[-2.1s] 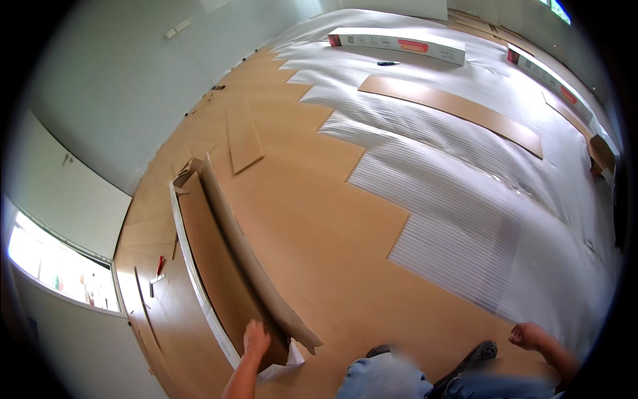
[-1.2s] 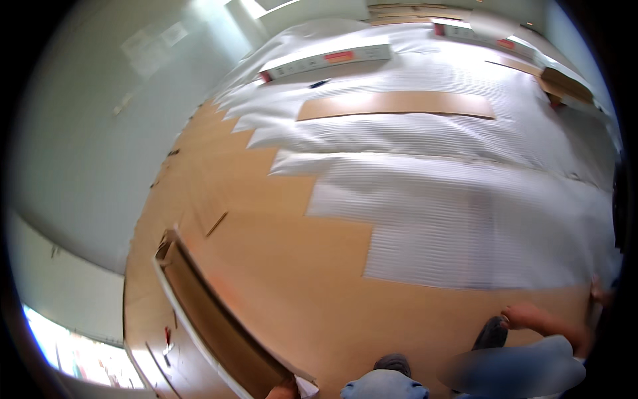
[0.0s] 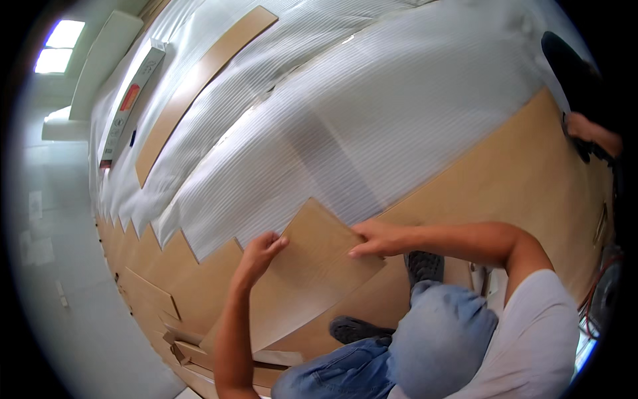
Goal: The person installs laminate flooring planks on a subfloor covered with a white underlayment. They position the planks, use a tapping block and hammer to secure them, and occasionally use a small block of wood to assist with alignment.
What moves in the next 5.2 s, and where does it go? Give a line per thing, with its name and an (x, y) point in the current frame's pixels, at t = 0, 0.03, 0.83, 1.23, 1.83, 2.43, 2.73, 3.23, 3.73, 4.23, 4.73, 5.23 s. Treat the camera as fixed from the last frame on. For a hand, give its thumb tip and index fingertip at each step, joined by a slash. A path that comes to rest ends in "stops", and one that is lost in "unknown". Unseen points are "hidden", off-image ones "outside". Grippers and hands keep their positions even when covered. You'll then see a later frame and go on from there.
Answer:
light wood laminate plank: (297, 279) (300, 278) (408, 210) (421, 176) (405, 164) (374, 193) (371, 192) (411, 177) (343, 187) (320, 199) (302, 214) (304, 220)
left hand: (285, 237)/(280, 247) (280, 247)/(273, 256) (283, 277)/(278, 285) (292, 230)/(273, 240) (278, 209)/(262, 223) (286, 213)/(268, 223) (284, 210)/(270, 221) (272, 210)/(271, 222) (292, 191)/(289, 205) (293, 196)/(292, 211) (266, 208)/(267, 222) (261, 216)/(263, 227)
right hand: (352, 253)/(350, 248) (360, 251)/(357, 246) (470, 204)/(460, 199) (468, 174)/(461, 172) (458, 160)/(452, 174) (416, 105)/(426, 111) (412, 104)/(424, 112) (422, 103)/(433, 113) (445, 90)/(452, 97) (457, 85)/(463, 94) (430, 95)/(440, 103) (422, 99)/(433, 109)

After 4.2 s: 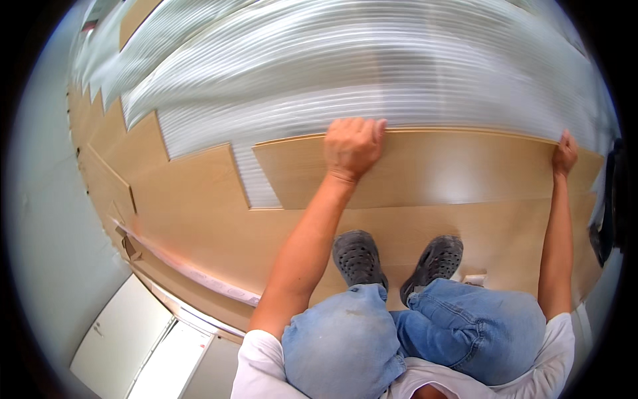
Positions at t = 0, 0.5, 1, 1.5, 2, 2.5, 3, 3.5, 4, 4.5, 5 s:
light wood laminate plank: (439, 168) (418, 162) (406, 162) (418, 157) (419, 159) (413, 158) (425, 160) (449, 158) (450, 162) (452, 170) (386, 164)
claw hammer with wooden handle: (471, 292) (471, 292) (471, 292) (471, 292) (471, 292) (471, 292) (471, 292) (471, 292) (478, 270) (490, 253) (446, 175)
white rectangular tapping block: (475, 279) (475, 279) (475, 279) (475, 279) (475, 279) (475, 279) (475, 279) (475, 279) (488, 257) (497, 241) (438, 147)
left hand: (378, 120)/(366, 136) (331, 115)/(323, 131) (319, 122)/(313, 135) (314, 124)/(308, 134) (311, 127)/(306, 138) (314, 117)/(307, 129) (309, 119)/(299, 128) (300, 114)/(289, 123) (303, 122)/(295, 122) (265, 138)/(257, 128) (259, 129)/(259, 129)
right hand: (564, 128)/(561, 137) (544, 116)/(543, 127) (536, 113)/(536, 126) (538, 117)/(536, 130) (538, 116)/(537, 130) (530, 109)/(530, 122) (503, 234)/(514, 226) (456, 296)/(469, 295) (467, 266)/(480, 269) (477, 254)/(488, 254) (459, 174)/(468, 161)

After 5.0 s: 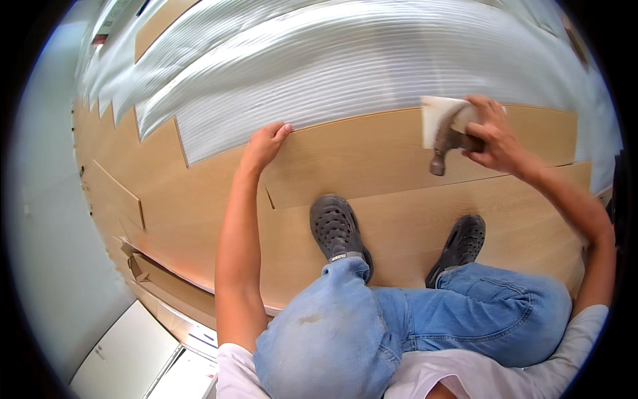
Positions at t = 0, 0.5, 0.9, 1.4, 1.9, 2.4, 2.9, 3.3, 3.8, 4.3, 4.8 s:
light wood laminate plank: (409, 152) (398, 161) (398, 161) (435, 140) (425, 147) (419, 149) (419, 149) (418, 150) (416, 149) (421, 147) (423, 145)
claw hammer with wooden handle: (464, 142) (339, 118) (338, 118) (426, 216) (421, 220) stops
white rectangular tapping block: (454, 122) (329, 106) (330, 105) (406, 204) stops
left hand: (290, 128)/(287, 130) (291, 105)/(301, 108) (293, 102)/(307, 108) (345, 127)/(330, 128) (335, 124)/(314, 137) (336, 110)/(331, 130) (330, 111)/(326, 128) stops
right hand: (471, 152)/(476, 137) (347, 128)/(343, 111) (350, 127)/(347, 109) (416, 230)/(413, 216) (503, 95)/(502, 93) (533, 92)/(533, 98) (531, 90)/(532, 103) (532, 91)/(533, 103) (533, 91)/(533, 105) (526, 90)/(528, 101) (517, 86)/(521, 103)

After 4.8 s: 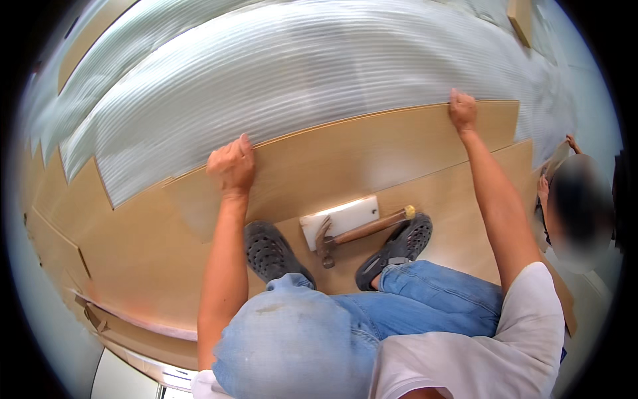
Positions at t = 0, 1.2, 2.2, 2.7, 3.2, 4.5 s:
light wood laminate plank: (349, 158) (332, 183) stops
claw hammer with wooden handle: (356, 233) (309, 168) (253, 33) (260, 53) (371, 47) (427, 119)
white rectangular tapping block: (340, 221) (295, 153) (256, 120) (256, 121) (238, 128) (308, 124)
left hand: (245, 135)/(243, 151) (215, 123)/(230, 133) (239, 147)/(223, 126) (239, 145)/(224, 119) (213, 157)/(206, 133) (289, 149)/(266, 132)
right hand: (450, 88)/(454, 104) (317, 171)/(318, 156) (274, 40)/(272, 33) (272, 47)/(272, 44) (389, 47)/(384, 45) (425, 132)/(431, 123)

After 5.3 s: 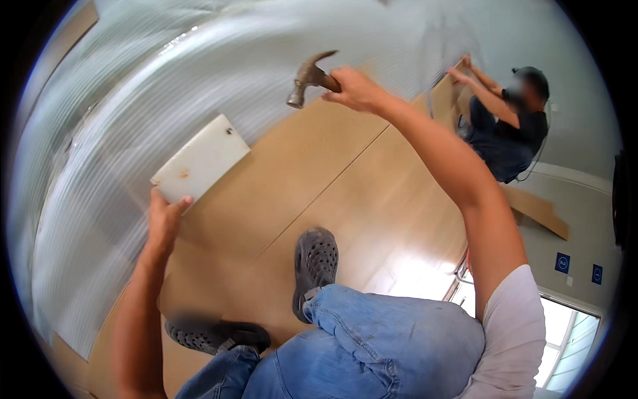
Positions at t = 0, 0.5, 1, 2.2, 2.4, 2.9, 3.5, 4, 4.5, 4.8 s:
claw hammer with wooden handle: (327, 81) (327, 87) (324, 95) (293, 67) (233, 56) (199, 94) (174, 96) (196, 90) (192, 73) (206, 84)
white rectangular tapping block: (201, 163) (215, 152) (208, 157) (225, 152) (221, 152) (222, 150) (219, 151) (227, 143) (220, 147) (220, 148)
left hand: (188, 198)/(174, 182) (202, 185)/(184, 174) (193, 192)/(179, 177) (216, 182)/(193, 179) (211, 183)/(188, 179) stops
right hand: (325, 99)/(341, 91) (331, 100)/(344, 92) (328, 110)/(333, 100) (302, 76)/(305, 69) (241, 53)/(239, 51) (217, 83)/(213, 90) (206, 83)/(203, 90) (208, 82)/(206, 86) (217, 73)/(214, 78) (222, 75)/(218, 79)

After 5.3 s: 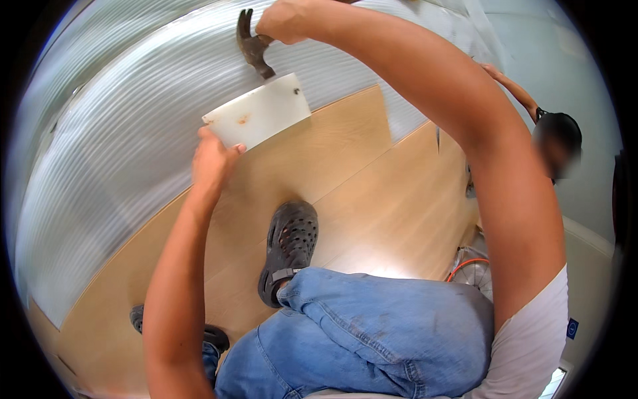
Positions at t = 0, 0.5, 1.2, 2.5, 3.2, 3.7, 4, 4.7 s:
claw hammer with wooden handle: (263, 40) (257, 16) (261, 39) (241, 109) (152, 225) (72, 208) (37, 197) (57, 209)
white rectangular tapping block: (257, 113) (263, 111) (258, 113) (79, 271) (85, 265) (83, 260) (83, 256) (87, 254)
left hand: (241, 146)/(213, 137) (245, 144)/(216, 136) (240, 145)/(211, 137) (70, 296)/(48, 265) (79, 287)/(62, 264) (79, 284)/(62, 262) (87, 283)/(60, 257) (89, 281)/(61, 253)
right hand: (283, 31)/(279, 34) (293, 17)/(287, 17) (284, 34)/(285, 34) (271, 114)/(263, 106) (158, 226)/(152, 222) (76, 207)/(72, 204) (42, 194)/(40, 188) (59, 205)/(59, 201)

